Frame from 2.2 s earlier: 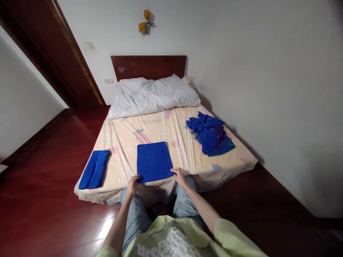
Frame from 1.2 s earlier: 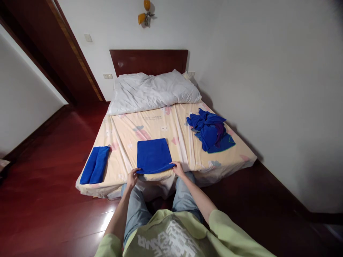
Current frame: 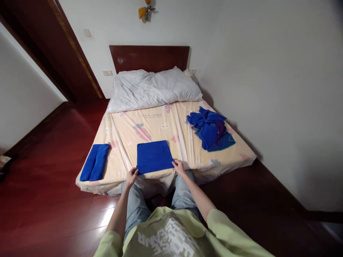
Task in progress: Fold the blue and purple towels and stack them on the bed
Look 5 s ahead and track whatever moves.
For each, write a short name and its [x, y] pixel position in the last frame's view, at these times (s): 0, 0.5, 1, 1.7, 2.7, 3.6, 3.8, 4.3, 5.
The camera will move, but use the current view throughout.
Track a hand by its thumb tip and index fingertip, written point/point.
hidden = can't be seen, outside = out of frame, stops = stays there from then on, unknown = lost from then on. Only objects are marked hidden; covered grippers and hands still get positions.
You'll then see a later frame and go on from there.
left hand: [139, 169]/[138, 170] [139, 170]/[139, 171] [139, 170]/[139, 172] [139, 170]/[138, 170] [143, 175]/[143, 168] [138, 171]/[139, 165] stops
right hand: [172, 161]/[174, 165] [172, 163]/[173, 166] [172, 163]/[173, 165] [174, 166]/[169, 165] [176, 168]/[171, 162] [175, 165]/[171, 161] [175, 165]/[172, 162] stops

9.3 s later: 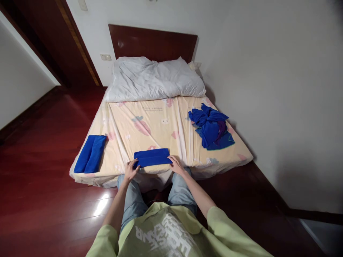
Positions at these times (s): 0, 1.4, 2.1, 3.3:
blue towel: [152, 158] [151, 149] [151, 150] [100, 153]
left hand: [139, 165]/[139, 161] [136, 150]/[134, 150] [138, 155]/[140, 152] [103, 174]/[105, 166]
right hand: [171, 164]/[166, 157] [167, 149]/[168, 149] [166, 154]/[165, 151] [113, 142]/[107, 142]

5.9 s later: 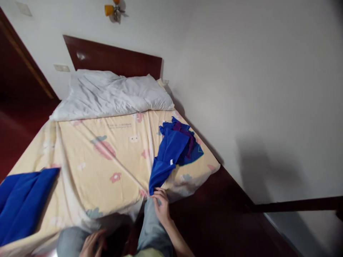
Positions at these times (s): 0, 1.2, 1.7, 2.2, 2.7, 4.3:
blue towel: [167, 157] [131, 214] [122, 224] [104, 234] [112, 215] [105, 209]
left hand: [109, 233]/[111, 225] outside outside outside unknown
right hand: [155, 197]/[150, 198] outside [148, 225]/[141, 217] [172, 193]/[171, 189] [180, 175]/[180, 171] [191, 164]/[190, 163]

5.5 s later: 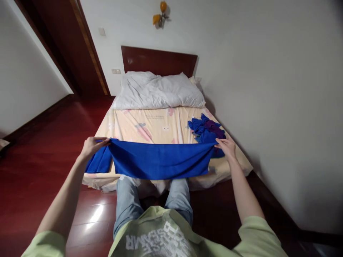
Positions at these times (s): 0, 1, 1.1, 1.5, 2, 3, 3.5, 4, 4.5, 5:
blue towel: [162, 160] [159, 157] [160, 157] [159, 155] [159, 156] [158, 150] stops
left hand: [110, 139]/[107, 139] [120, 170]/[119, 173] [119, 167]/[119, 170] [126, 146]/[127, 146] [128, 143]/[127, 142] [130, 163]/[126, 157] [134, 193]/[133, 187] [159, 173]/[159, 172] [157, 166]/[158, 163] [156, 165]/[159, 161]
right hand: [215, 138]/[217, 140] [200, 163]/[202, 165] [200, 161]/[201, 163] [191, 148]/[192, 147] [190, 142]/[191, 141] [192, 159]/[192, 155] [177, 187]/[175, 183] stops

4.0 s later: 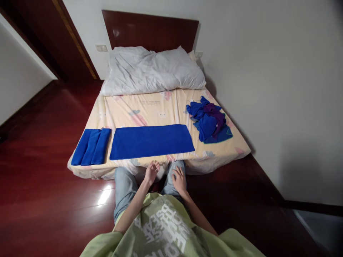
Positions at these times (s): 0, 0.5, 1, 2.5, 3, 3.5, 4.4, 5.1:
blue towel: [152, 141] [152, 141] [151, 141] [147, 141] [148, 139] [144, 144] [142, 132] [148, 138]
left hand: [154, 163]/[154, 162] [153, 156]/[154, 152] [152, 154]/[154, 151] [155, 155]/[156, 156] [152, 155]/[155, 157] [122, 151]/[126, 155] [106, 115]/[109, 118] [113, 118]/[111, 120]
right hand: [174, 175]/[171, 171] [174, 175]/[171, 170] [173, 174]/[171, 170] [153, 126]/[152, 127] [153, 121]/[151, 120] [155, 113]/[156, 113] [175, 111]/[176, 111] [177, 116]/[180, 115]

